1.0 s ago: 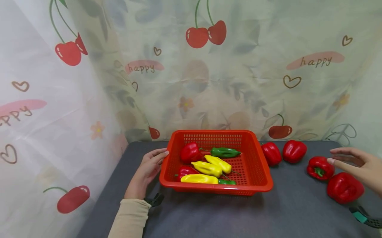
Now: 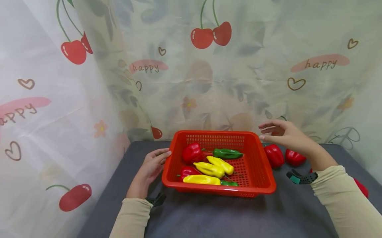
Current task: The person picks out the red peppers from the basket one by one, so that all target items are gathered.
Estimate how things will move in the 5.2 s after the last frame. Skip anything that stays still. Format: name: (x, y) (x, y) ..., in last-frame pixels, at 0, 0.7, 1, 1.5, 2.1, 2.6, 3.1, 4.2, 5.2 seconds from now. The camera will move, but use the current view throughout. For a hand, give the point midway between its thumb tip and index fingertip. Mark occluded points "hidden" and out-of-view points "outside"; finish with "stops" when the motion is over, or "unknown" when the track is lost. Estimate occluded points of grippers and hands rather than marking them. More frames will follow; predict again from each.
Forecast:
right hand: (257, 132) (218, 130) (206, 134) (196, 139) (195, 144) (194, 146) (194, 149) (195, 148) (197, 143)

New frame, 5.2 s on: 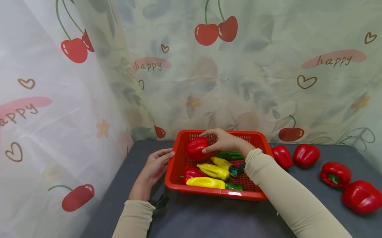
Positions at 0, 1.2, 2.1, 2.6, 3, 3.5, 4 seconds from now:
red bell pepper: (198, 148) (198, 144) (258, 137) (295, 145) (306, 156) (310, 159) (310, 159)
right hand: (201, 143) (203, 138) (264, 133) (300, 142) (309, 152) (314, 156) (312, 158)

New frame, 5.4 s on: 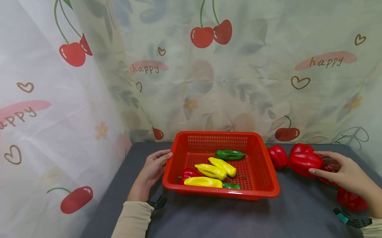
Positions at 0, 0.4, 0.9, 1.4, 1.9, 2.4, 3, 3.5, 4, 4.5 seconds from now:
red bell pepper: (306, 163) (305, 166) (302, 174) (302, 175) (296, 175) stops
right hand: (307, 159) (306, 161) (305, 164) (305, 163) (306, 160) (300, 150) (266, 140) (233, 138) (209, 144) (196, 156)

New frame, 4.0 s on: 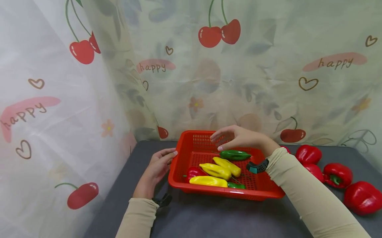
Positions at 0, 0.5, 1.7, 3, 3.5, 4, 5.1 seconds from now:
red bell pepper: (195, 173) (195, 173) (195, 173) (193, 174) (195, 174) (195, 163) (220, 146)
right hand: (214, 144) (201, 156) (192, 169) (193, 170) (193, 167) (193, 153) (221, 136)

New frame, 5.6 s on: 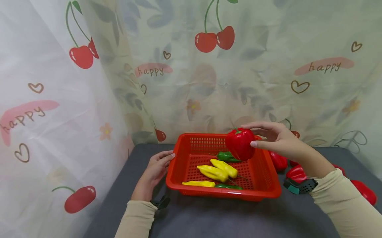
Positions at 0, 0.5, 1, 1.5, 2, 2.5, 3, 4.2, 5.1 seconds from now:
red bell pepper: (241, 144) (264, 149) (283, 157) (300, 169) (306, 178) (311, 185) (317, 188) (314, 197) (312, 196)
right hand: (245, 135) (269, 141) (288, 149) (304, 159) (309, 169) (312, 174) (318, 176) (318, 181) (298, 159)

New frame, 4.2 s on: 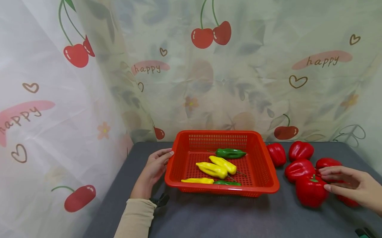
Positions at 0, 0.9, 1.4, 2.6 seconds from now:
right hand: (316, 176) (296, 154) (277, 148) (265, 147)

